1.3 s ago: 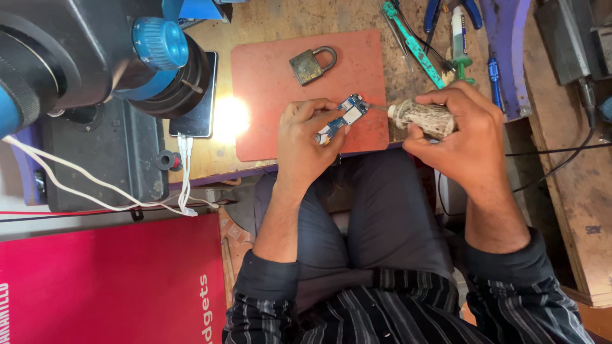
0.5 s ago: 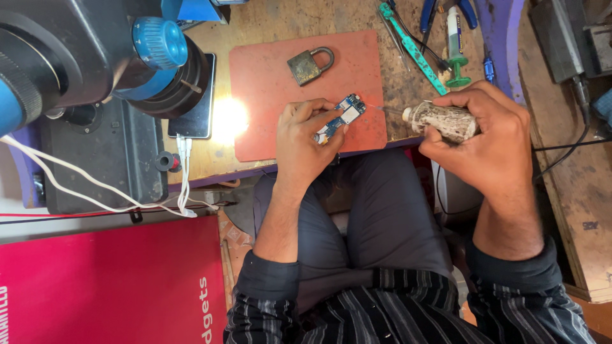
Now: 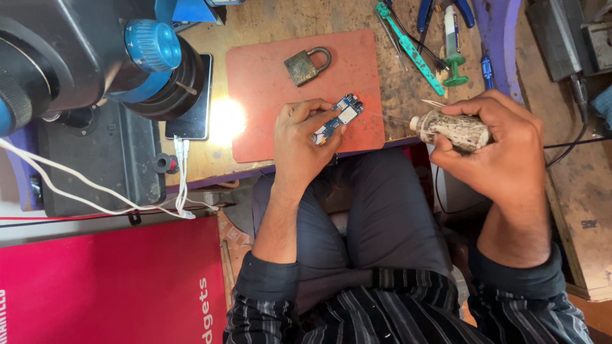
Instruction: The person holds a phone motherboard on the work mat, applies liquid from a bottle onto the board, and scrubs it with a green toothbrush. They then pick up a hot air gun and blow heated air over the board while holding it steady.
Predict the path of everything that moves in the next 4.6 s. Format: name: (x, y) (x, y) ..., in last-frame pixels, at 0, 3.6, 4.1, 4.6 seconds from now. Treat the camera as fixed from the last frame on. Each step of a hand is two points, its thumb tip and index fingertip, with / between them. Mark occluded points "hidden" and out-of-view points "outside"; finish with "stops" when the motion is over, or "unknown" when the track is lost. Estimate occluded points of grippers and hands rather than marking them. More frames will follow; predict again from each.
grimy needle-tip bottle: (452, 130) hidden hidden (347, 14)
green toothbrush: (409, 48) hidden hidden (427, 17)

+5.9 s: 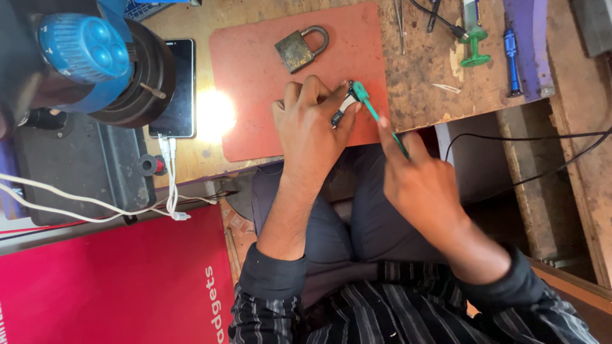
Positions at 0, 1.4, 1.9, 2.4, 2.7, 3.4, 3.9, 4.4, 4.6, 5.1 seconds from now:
blue phone motherboard: (343, 105) (353, 106) (353, 101) (356, 101) (353, 101) (380, 193) (385, 204) (384, 212) (366, 203) (386, 224)
green toothbrush: (386, 127) (385, 116) (369, 122) (379, 125) (462, 127) (495, 177) (488, 177) (480, 167) (508, 163) (512, 186)
left hand: (357, 108)/(345, 86) (355, 113)/(349, 85) (353, 107)/(345, 85) (356, 111)/(348, 85) (354, 115)/(334, 75) (390, 198)/(395, 179) (389, 210)/(393, 193) (392, 216)/(398, 207) (380, 206)/(386, 198) (397, 231)/(408, 224)
right hand: (396, 159)/(384, 118) (390, 157)/(387, 112) (371, 168)/(373, 119) (386, 168)/(385, 121) (468, 158)/(469, 128) (445, 208)/(504, 176) (434, 207)/(490, 181) (446, 188)/(496, 164) (465, 184)/(514, 168) (464, 217)/(511, 189)

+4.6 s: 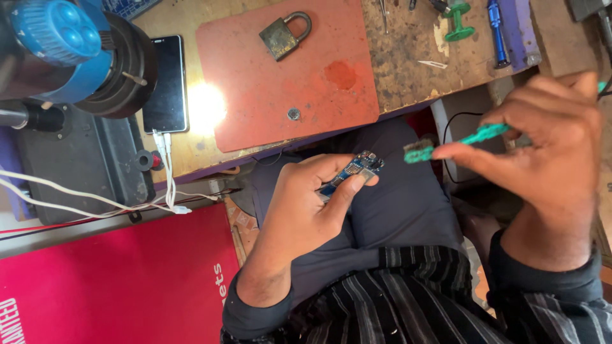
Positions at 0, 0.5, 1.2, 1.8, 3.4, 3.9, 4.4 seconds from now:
blue phone motherboard: (348, 175) (367, 192) (354, 178) (361, 168) (338, 82) (333, 77) (328, 81)
green toothbrush: (492, 131) (496, 153) (473, 160) (461, 152) outside outside hidden
left hand: (361, 177)/(367, 169) (377, 199)/(388, 192) (368, 182)/(374, 170) (354, 152)/(374, 134) (336, 96)/(304, 54) (336, 93)/(312, 55) (329, 97)/(304, 55)
right hand: (448, 154)/(496, 134) (449, 185)/(493, 154) (419, 185)/(468, 156) (425, 165)/(456, 157) (354, 62)/(356, 51) unknown

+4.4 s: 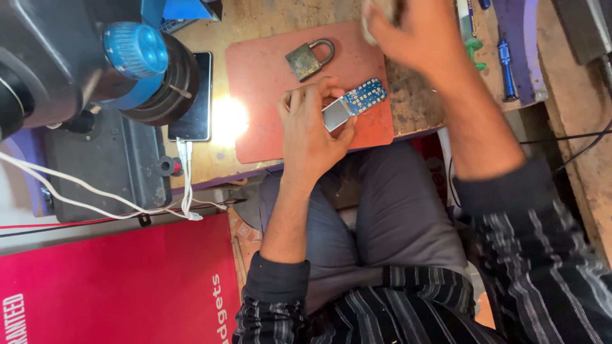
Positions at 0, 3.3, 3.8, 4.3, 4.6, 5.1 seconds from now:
grimy needle-tip bottle: (379, 16) outside stops
green toothbrush: hidden outside (399, 110) (378, 118) (375, 118) (384, 124)
right hand: (369, 10)/outside (446, 20)/(446, 5) (395, 135)/(388, 108) (381, 136)/(374, 108) (381, 136)/(375, 109) (398, 142)/(394, 109)

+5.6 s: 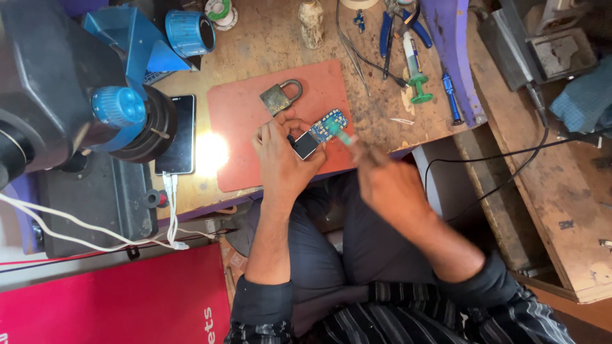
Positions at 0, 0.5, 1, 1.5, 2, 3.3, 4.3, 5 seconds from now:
green toothbrush: (359, 150) (340, 145) (354, 132) (350, 157) (363, 143) (341, 152) (383, 124) (372, 158)
left hand: (321, 146)/(296, 120) (320, 148)/(297, 123) (318, 146)/(296, 121) (320, 145)/(294, 119) (318, 146)/(295, 120) (320, 146)/(296, 121) (323, 145)/(310, 122) (308, 125)/(308, 114)
right hand: (364, 169)/(358, 141) (351, 162)/(338, 135) (357, 154)/(352, 128) (362, 171)/(355, 143) (365, 168)/(358, 139) (355, 172)/(343, 142) (387, 147)/(384, 118) (378, 175)/(371, 143)

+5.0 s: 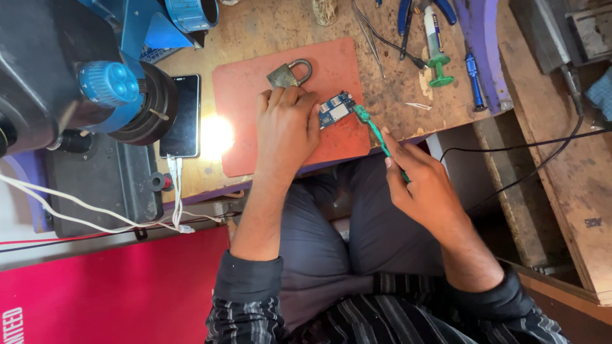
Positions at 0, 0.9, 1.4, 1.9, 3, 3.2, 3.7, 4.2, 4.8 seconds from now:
blue phone motherboard: (332, 111) (322, 114) (323, 114) (319, 116) (308, 118) (318, 127) (327, 124) stops
green toothbrush: (384, 145) (344, 145) (348, 148) (363, 125) (337, 105) (345, 124) (351, 140) (350, 153) (390, 146)
left hand: (316, 109)/(317, 96) (316, 134)/(307, 108) (315, 134)/(308, 108) (309, 140)/(298, 103) (297, 130)/(291, 118) (320, 147)/(298, 128) (322, 144)/(311, 118) (317, 143)/(313, 120) (321, 142)/(313, 113)
right hand: (390, 164)/(384, 129) (353, 166)/(339, 132) (357, 167)/(338, 132) (367, 147)/(361, 107) (338, 115)/(330, 90) (353, 134)/(339, 109) (357, 157)/(351, 118) (363, 177)/(344, 140) (400, 171)/(390, 128)

